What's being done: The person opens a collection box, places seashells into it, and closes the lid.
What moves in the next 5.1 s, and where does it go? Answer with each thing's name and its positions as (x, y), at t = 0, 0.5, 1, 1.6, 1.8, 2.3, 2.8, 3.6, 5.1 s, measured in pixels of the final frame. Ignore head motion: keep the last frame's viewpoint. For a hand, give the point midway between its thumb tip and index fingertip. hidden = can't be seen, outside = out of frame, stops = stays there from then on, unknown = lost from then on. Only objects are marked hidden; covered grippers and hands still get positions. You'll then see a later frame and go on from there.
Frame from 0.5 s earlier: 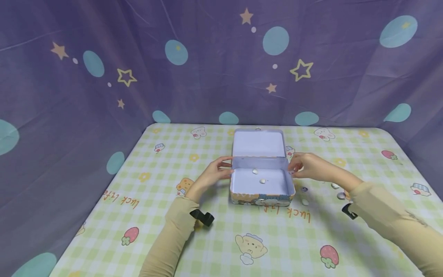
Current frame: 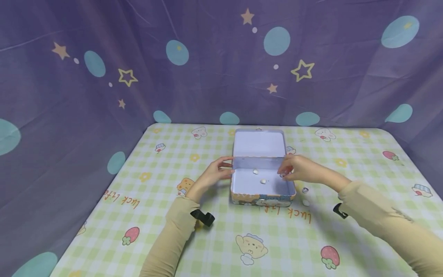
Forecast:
small white seashell: (282, 175) (276, 178) (274, 180) (265, 193) stops
right hand: (277, 177) (271, 180) (269, 182) (271, 181) (274, 179) (285, 172) (294, 175) (300, 187) (299, 192)

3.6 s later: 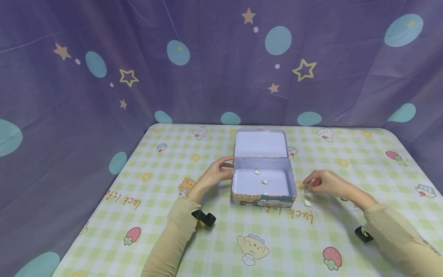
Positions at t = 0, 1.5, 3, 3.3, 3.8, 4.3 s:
small purple-gray seashell: (307, 190) (307, 191) (306, 187) (308, 181) (308, 174) (306, 168)
right hand: (301, 187) (301, 192) (301, 187) (303, 183) (302, 175) (298, 169)

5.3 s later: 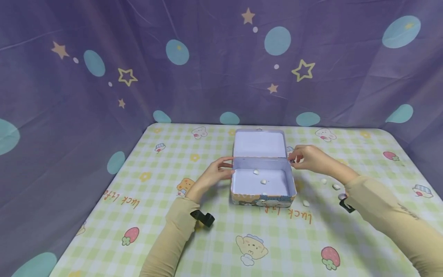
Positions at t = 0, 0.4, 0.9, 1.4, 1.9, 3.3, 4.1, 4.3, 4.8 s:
small purple-gray seashell: (292, 162) (287, 163) (282, 163) (281, 163) (268, 183) stops
right hand: (286, 163) (280, 164) (275, 165) (274, 165) (276, 164) (311, 162) (326, 177) (327, 180) (328, 185)

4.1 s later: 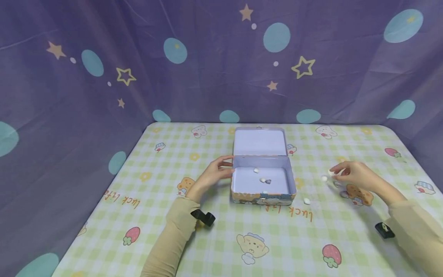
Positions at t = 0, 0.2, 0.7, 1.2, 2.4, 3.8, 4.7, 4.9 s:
white seashell with dark rim: (337, 183) (337, 183) (337, 183) (337, 183) (336, 182) (327, 171) (313, 162) (309, 161)
right hand: (327, 175) (328, 178) (328, 182) (328, 184) (328, 184) (320, 172) (306, 163) (302, 162)

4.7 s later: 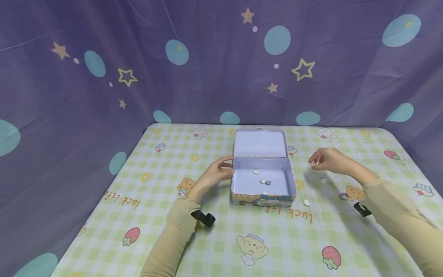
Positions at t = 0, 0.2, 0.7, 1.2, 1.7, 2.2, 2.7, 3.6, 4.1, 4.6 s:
white seashell with dark rim: (313, 164) (309, 162) (299, 161) (292, 160) (286, 162) (283, 164) (281, 170) stops
right hand: (306, 165) (302, 163) (293, 162) (285, 161) (280, 163) (278, 165) (277, 165) (286, 162) (300, 163) (315, 168)

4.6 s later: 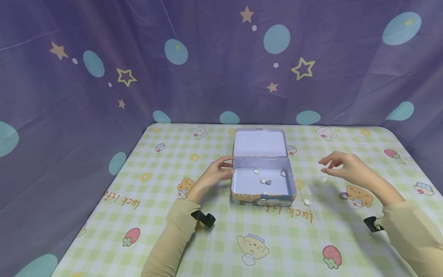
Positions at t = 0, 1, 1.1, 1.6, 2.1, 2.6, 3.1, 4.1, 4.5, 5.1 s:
gray and white seashell: (343, 195) (343, 195) (343, 195) (343, 195) (343, 195) (344, 195) (344, 195) (344, 196) (340, 191) (330, 182)
right hand: (315, 167) (332, 188) (333, 190) (337, 195) (337, 197) (336, 197) (335, 197) (335, 196) (333, 191) (321, 183)

